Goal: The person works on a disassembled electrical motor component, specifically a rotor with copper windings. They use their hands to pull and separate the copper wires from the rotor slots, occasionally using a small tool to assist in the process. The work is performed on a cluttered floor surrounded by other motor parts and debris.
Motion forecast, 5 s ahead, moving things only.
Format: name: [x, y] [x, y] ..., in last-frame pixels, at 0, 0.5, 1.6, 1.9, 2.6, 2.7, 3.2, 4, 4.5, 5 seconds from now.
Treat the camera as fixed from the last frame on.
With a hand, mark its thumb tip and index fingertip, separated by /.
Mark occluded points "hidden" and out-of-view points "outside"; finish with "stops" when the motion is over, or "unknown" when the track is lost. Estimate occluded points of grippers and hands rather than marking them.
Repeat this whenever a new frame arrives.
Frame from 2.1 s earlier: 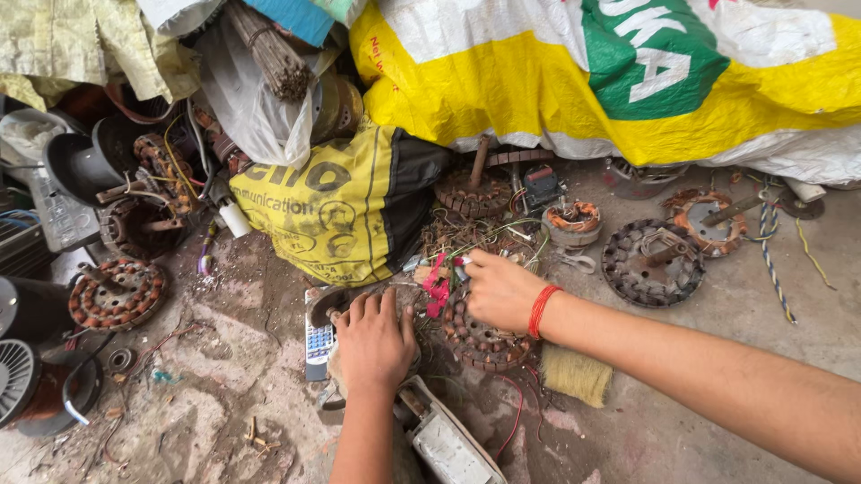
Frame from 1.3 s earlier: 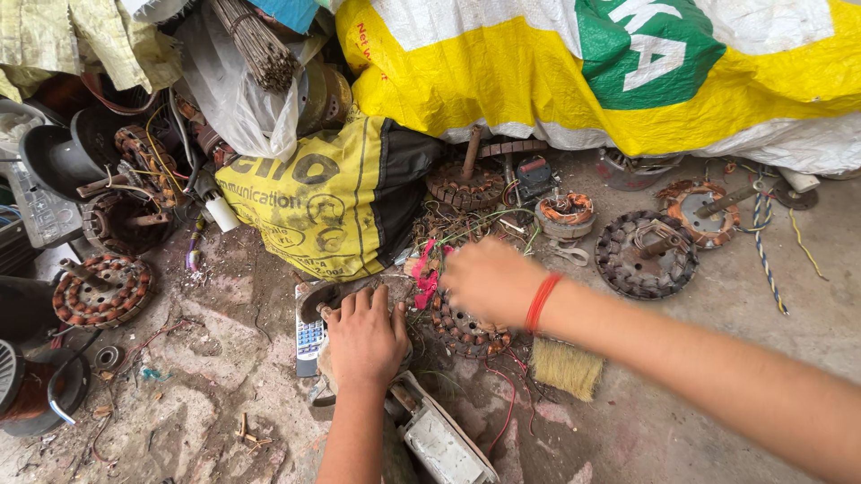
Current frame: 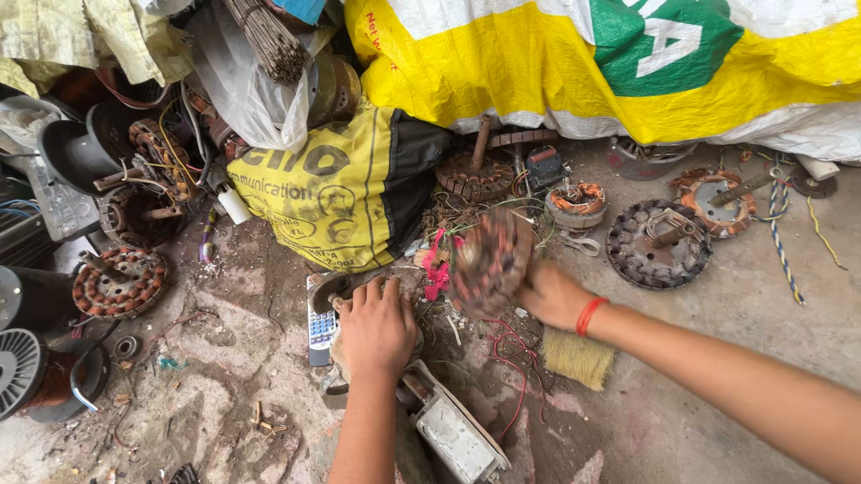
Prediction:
round copper-wound motor rotor with shaft: [492, 263] [505, 289] [496, 296] [498, 294] [496, 289] [494, 287] [498, 194] [487, 290] [482, 234] [491, 290]
right hand: [512, 282]/[507, 287] [526, 307]/[528, 298] [531, 321]/[543, 315] [529, 320]/[544, 313] [523, 299]/[539, 293] [515, 299]/[535, 296] [512, 244]/[520, 247] [508, 308]/[525, 304] [498, 251]/[519, 273] [510, 297]/[526, 309]

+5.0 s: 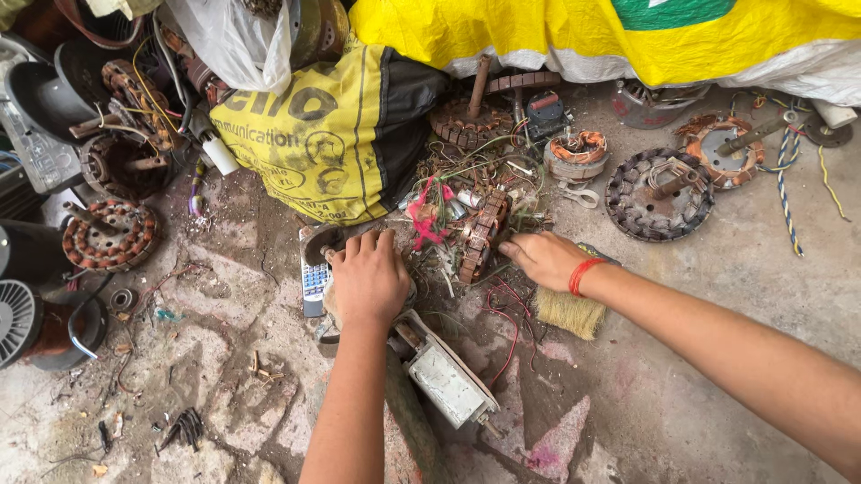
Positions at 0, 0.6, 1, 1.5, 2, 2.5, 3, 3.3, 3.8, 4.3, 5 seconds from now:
round copper-wound motor rotor with shaft: [484, 237] [476, 232] [471, 166] [486, 242] [484, 239] [482, 231] [484, 226] [483, 226] [476, 237] [479, 229] [483, 229]
left hand: [394, 254]/[389, 236] [396, 254]/[389, 236] [394, 254]/[386, 234] [395, 256]/[387, 233] [409, 259]/[404, 221] [472, 316]/[472, 320] [490, 288]/[493, 257] [476, 285]/[476, 285] [461, 337]/[462, 336] [495, 299]/[466, 293] [478, 254]/[452, 256]
right hand: [504, 245]/[520, 258] [498, 248]/[516, 251] [486, 223]/[493, 224] [512, 267]/[523, 260] [507, 271]/[524, 260] [512, 267]/[522, 256] [508, 263]/[519, 256] [507, 261]/[518, 253] stops

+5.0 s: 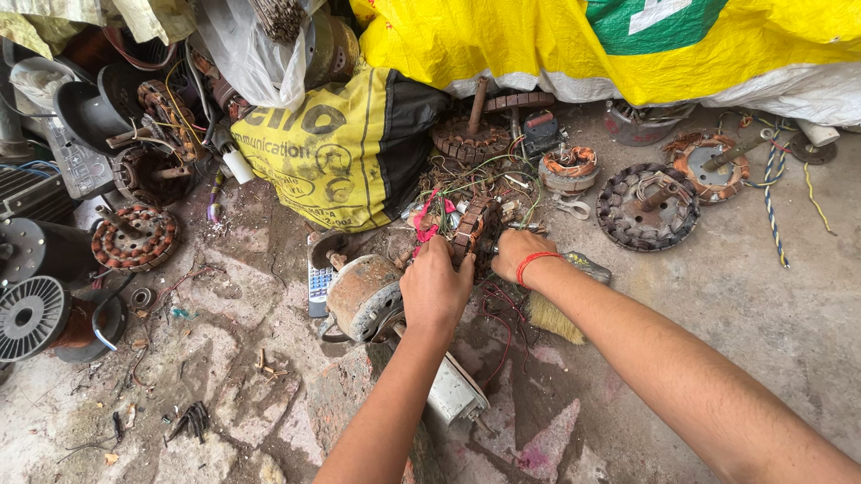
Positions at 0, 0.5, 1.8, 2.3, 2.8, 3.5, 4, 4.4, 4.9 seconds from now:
round copper-wound motor rotor with shaft: [478, 237] [474, 239] [477, 171] [467, 262] [477, 238] [476, 209] [468, 242] [483, 244] [479, 196]
left hand: [471, 259]/[446, 261] [435, 252]/[430, 254] [405, 256]/[392, 245] [402, 258]/[391, 247] stops
right hand: [499, 264]/[513, 259] [500, 263]/[512, 257] [483, 204]/[482, 189] [498, 277]/[517, 276] [496, 260]/[506, 246] [489, 237]/[490, 247] [485, 258]/[501, 278] [499, 253]/[514, 258] [488, 227]/[490, 239]

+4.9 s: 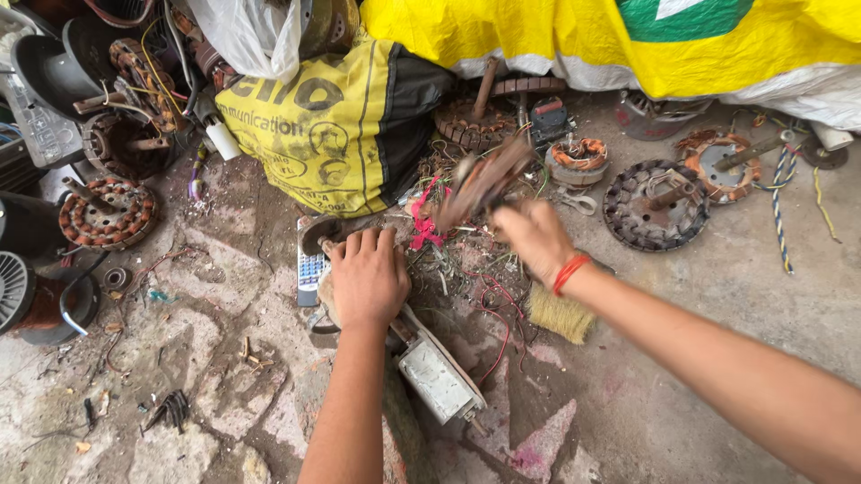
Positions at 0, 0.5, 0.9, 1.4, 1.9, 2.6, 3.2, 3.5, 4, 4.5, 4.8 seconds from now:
round copper-wound motor rotor with shaft: [486, 184] [467, 264] [480, 231] [517, 108] [474, 240] [476, 248] [480, 238] [465, 243] [477, 245] stops
left hand: [400, 251]/[391, 231] [398, 252]/[388, 231] [398, 250]/[389, 228] [397, 253]/[388, 229] [398, 252]/[388, 229] [395, 254]/[387, 230] [397, 248]/[374, 210] [397, 250]/[379, 213] stops
right hand: [494, 217]/[495, 231] [497, 294]/[505, 289] [483, 260]/[499, 267] [497, 181]/[510, 152] [486, 277]/[491, 269] [486, 275]/[499, 270] [483, 267]/[495, 252] [495, 263]/[496, 253] [492, 273]/[498, 255] [497, 264]/[506, 253] [489, 257]/[500, 247]

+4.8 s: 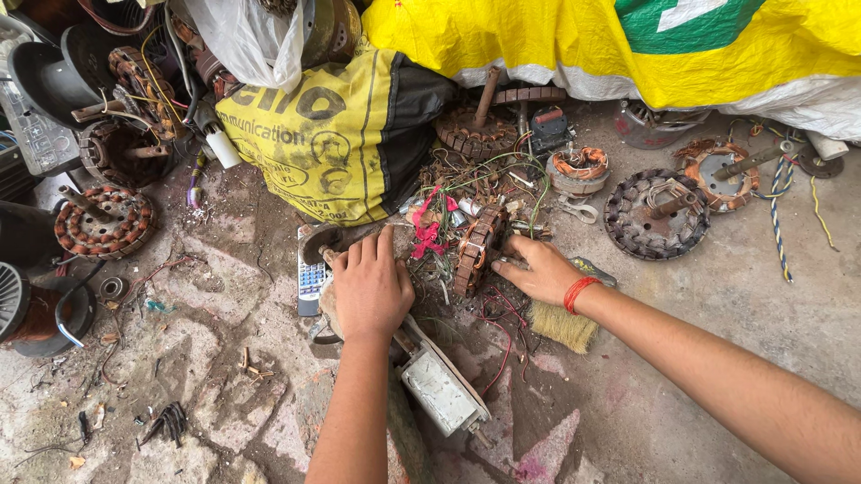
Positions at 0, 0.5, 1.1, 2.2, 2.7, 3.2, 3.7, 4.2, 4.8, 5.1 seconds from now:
round copper-wound motor rotor with shaft: [480, 250] [483, 248] [492, 113] [474, 231] [482, 247] [491, 238] [484, 238] stops
right hand: [493, 266]/[504, 255] [499, 263]/[518, 265] [514, 158]/[512, 190] [485, 251]/[499, 270] [492, 276]/[505, 273] [505, 272]/[509, 260] [496, 261]/[514, 251] [493, 258]/[502, 240] [491, 269]/[507, 254] [500, 276]/[509, 270]

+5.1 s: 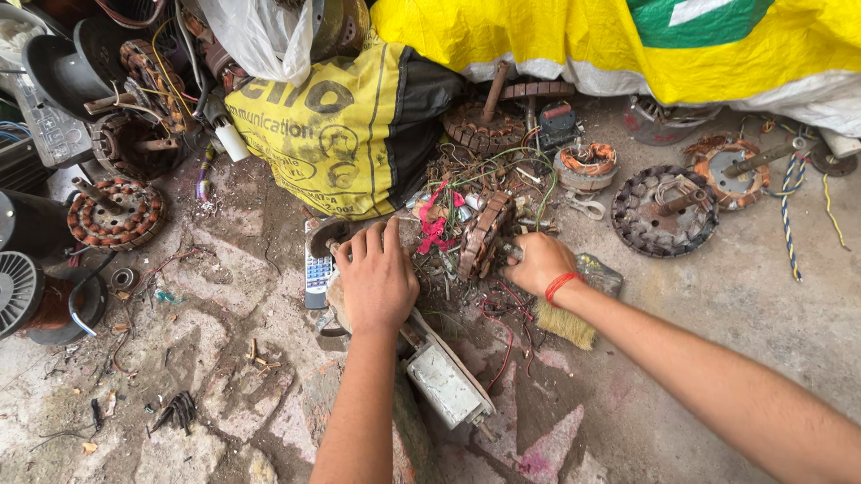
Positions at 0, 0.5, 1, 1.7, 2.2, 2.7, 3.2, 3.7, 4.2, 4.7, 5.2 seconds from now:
round copper-wound motor rotor with shaft: [488, 235] [528, 152] [486, 251] [483, 235] [366, 266] [370, 343] [320, 334] [328, 324] [310, 340] stops
left hand: [404, 255]/[391, 217] [404, 255]/[391, 220] [404, 256]/[392, 220] [407, 259]/[390, 213] [260, 246]/[275, 194] [296, 333]/[315, 287] [299, 326]/[326, 310] [308, 328]/[312, 311] [293, 338]/[303, 319] [298, 386]/[289, 332] [315, 382]/[295, 331]
right hand: [506, 274]/[516, 267] [505, 205]/[510, 183] [499, 280]/[512, 286] [493, 261]/[507, 266] [406, 279]/[421, 273] [376, 356]/[378, 327] [299, 294]/[336, 236] [324, 276]/[301, 255] [334, 363]/[329, 350] [337, 367]/[329, 351] [329, 365]/[328, 339]

